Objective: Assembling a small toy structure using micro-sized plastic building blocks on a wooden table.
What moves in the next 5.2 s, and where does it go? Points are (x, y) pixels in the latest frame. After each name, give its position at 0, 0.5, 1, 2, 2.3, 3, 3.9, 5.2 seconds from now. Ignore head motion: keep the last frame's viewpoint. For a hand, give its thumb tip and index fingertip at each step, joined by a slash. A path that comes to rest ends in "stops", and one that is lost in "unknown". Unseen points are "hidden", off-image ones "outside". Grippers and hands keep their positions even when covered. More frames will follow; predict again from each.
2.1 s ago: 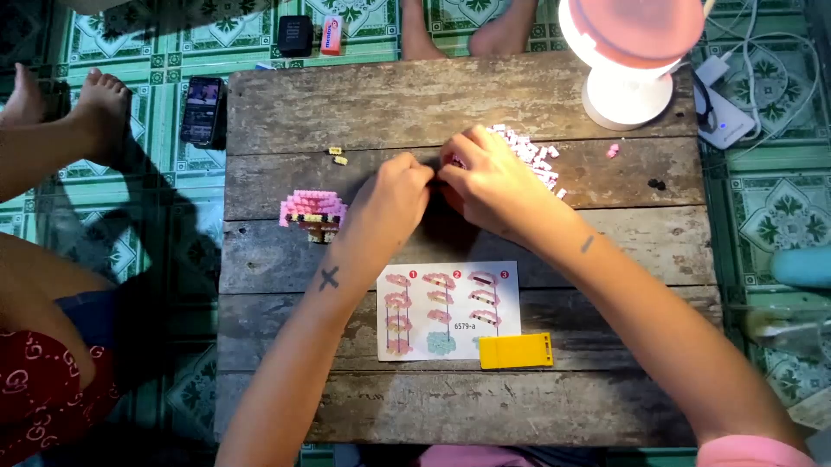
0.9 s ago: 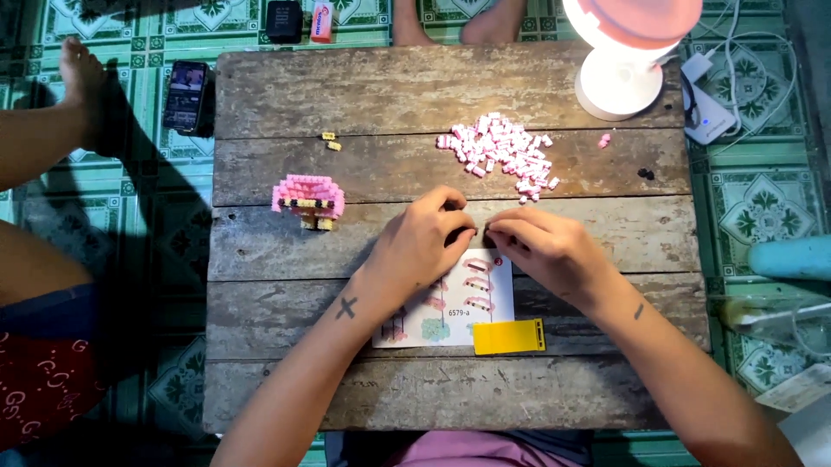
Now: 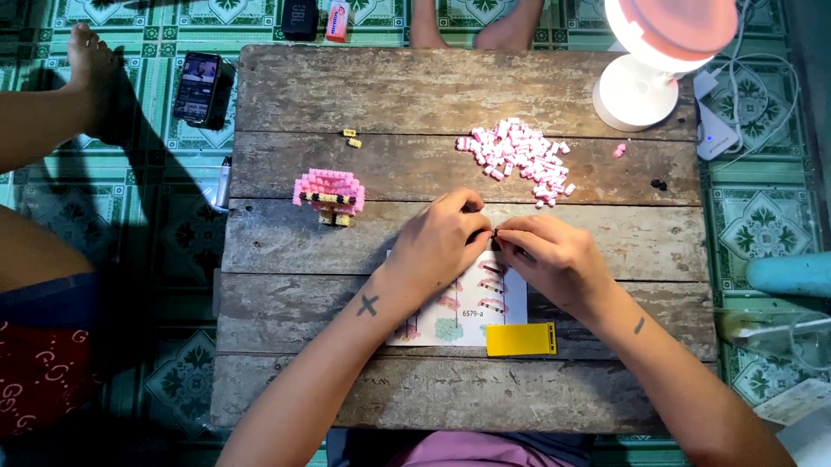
dark brown micro-block strip: (493, 233) (492, 232) (451, 226) (457, 227) (463, 234) (471, 238) (474, 237) (480, 233)
left hand: (485, 235)/(482, 233) (484, 238)/(481, 233) (443, 226)/(441, 225) (448, 231)/(448, 229) (454, 235)/(453, 235) (464, 236)/(460, 236) (464, 234)/(459, 238) (467, 238)/(466, 239)
right hand: (504, 246)/(500, 234) (504, 248)/(500, 241) (494, 230)/(471, 221) (500, 240)/(496, 231) (481, 251)/(474, 242) (496, 253)/(488, 242) (484, 246)/(485, 241) (499, 228)/(494, 218)

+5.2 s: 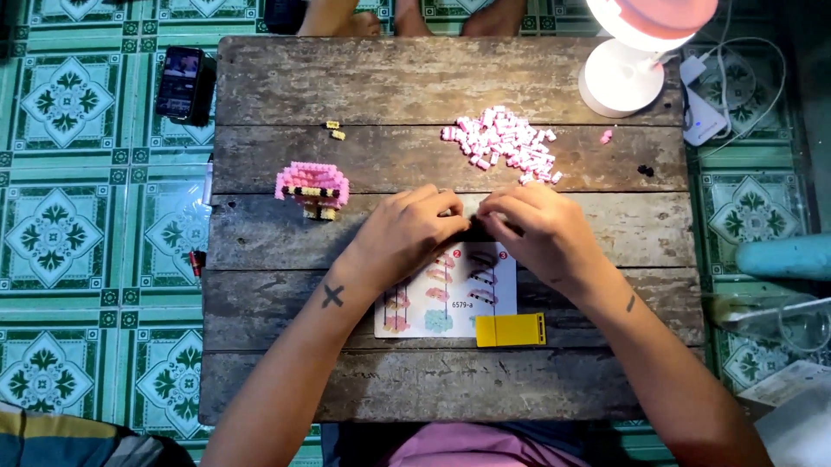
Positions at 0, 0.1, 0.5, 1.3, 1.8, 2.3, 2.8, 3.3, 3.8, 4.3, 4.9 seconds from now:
right hand: (488, 219)/(482, 210) (485, 235)/(481, 225) (485, 257)/(480, 248) (478, 232)/(480, 230) (480, 233)/(480, 232) (489, 227)/(483, 225) (498, 240)/(493, 229) (501, 259)/(491, 250) (492, 247)/(490, 235) (484, 241)/(486, 232) (485, 238)/(487, 232)

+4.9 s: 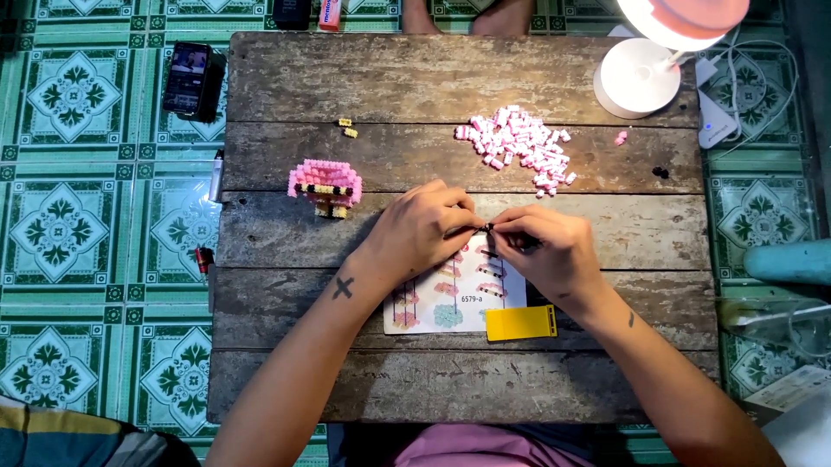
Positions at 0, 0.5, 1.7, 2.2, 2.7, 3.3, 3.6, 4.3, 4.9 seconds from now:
dark brown micro-block strip: (486, 227) (485, 227) (484, 228) (494, 228) (502, 221) (491, 229) (491, 227) stops
left hand: (469, 229)/(468, 229) (471, 230)/(470, 231) (471, 227)/(471, 222) (474, 226)/(475, 218) (493, 227)/(496, 220) (480, 230)/(471, 224) (482, 234)/(473, 228) (480, 224)/(472, 225) (491, 219)/(505, 213)
right hand: (494, 237)/(497, 231) (494, 238)/(494, 226) (521, 216)/(508, 210) (515, 224)/(507, 212) (508, 224)/(507, 216) (505, 238)/(500, 231) (502, 238)/(504, 231) (508, 222)/(500, 219) (515, 211)/(514, 211)

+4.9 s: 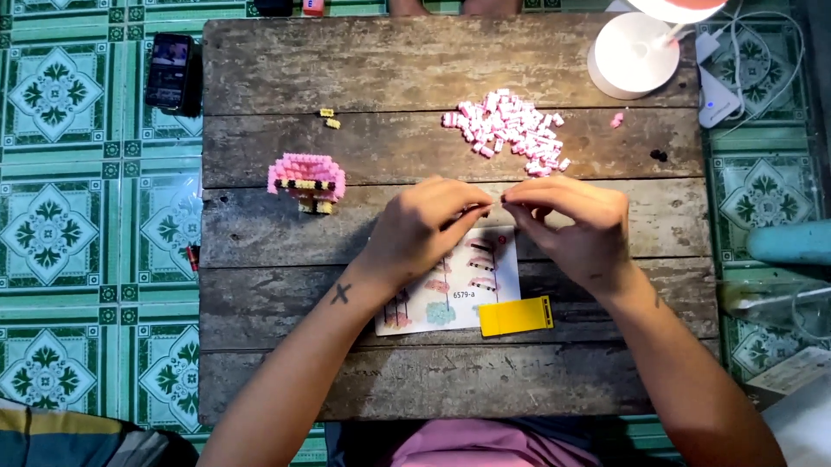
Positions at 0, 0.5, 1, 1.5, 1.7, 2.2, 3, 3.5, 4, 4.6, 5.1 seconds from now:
left hand: (482, 210)/(496, 204) (477, 206)/(479, 216) (472, 211)/(478, 214) (475, 214)/(480, 216) (476, 214)/(480, 217) (471, 212)/(479, 216) (476, 214)/(476, 220) (457, 210)/(466, 217) (462, 217)/(470, 220) (477, 176)/(490, 170) (475, 161)/(481, 157)
right hand: (507, 201)/(505, 202) (516, 213)/(508, 206) (499, 214)/(499, 211) (498, 218)/(497, 210) (503, 220)/(499, 212) (499, 222)/(498, 212) (503, 221)/(496, 224) (498, 205)/(493, 206) (497, 198)/(491, 189) (507, 152)/(504, 148) (518, 147)/(510, 137)

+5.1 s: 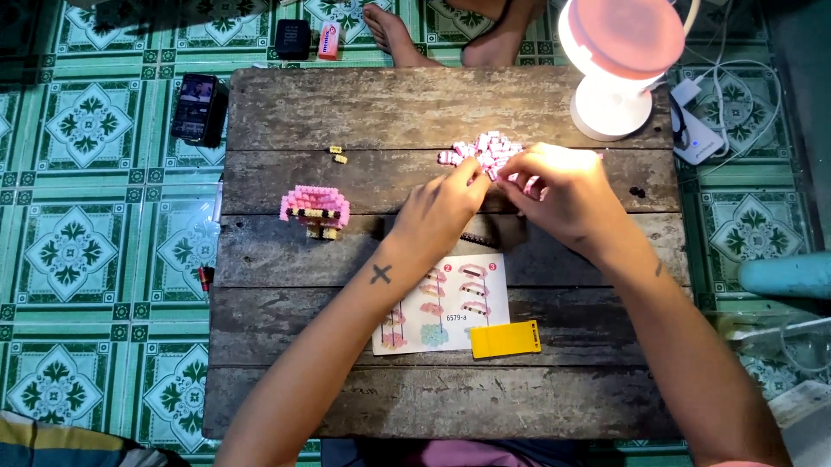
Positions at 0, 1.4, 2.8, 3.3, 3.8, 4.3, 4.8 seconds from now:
light pink micro-block piece: (488, 176) (472, 225) (444, 215) (446, 230) (451, 233) (456, 230) (460, 231)
light pink micro block: (497, 179) (476, 225) hidden hidden hidden hidden hidden
light pink micro block: hidden hidden (468, 178) (469, 179) (466, 231) (478, 226) (480, 230)
left hand: (471, 194)/(476, 190) (467, 235)/(471, 219) (435, 216)/(446, 206) (440, 222)/(449, 219) (445, 237)/(449, 235) (449, 236)/(453, 232) (453, 236)/(457, 232)
right hand: (508, 183)/(501, 174) (476, 237)/(474, 218) (474, 184)/(475, 172) (478, 183)/(475, 171) (472, 227)/(476, 221) (497, 229)/(485, 225) (493, 236)/(483, 229)

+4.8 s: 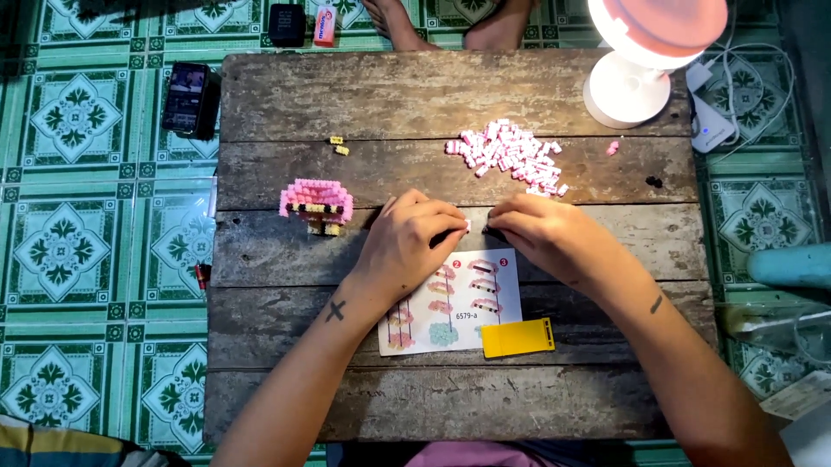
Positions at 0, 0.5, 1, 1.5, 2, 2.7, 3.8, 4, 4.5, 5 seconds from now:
light pink micro block: (488, 224) (474, 225) (473, 224) (471, 222) hidden hidden hidden hidden hidden hidden
light pink micro block: hidden hidden hidden hidden hidden (477, 167) (491, 225) (490, 225) (480, 227) hidden
left hand: (460, 231)/(465, 227) (463, 234)/(468, 229) (462, 234)/(466, 229) (461, 233)/(465, 230) (461, 233)/(463, 230) (458, 231)/(462, 222) (482, 239)/(483, 215) (480, 239)/(483, 216) (477, 241)/(479, 223) (456, 222)/(461, 210)
right hand: (502, 231)/(492, 224) (482, 236)/(479, 233) (484, 233)/(480, 227) (483, 231)/(483, 225) (483, 233)/(482, 226) (490, 176)/(485, 172) (493, 227)/(493, 210) (493, 226)/(493, 211) (482, 234)/(482, 216) (475, 173)/(480, 161)

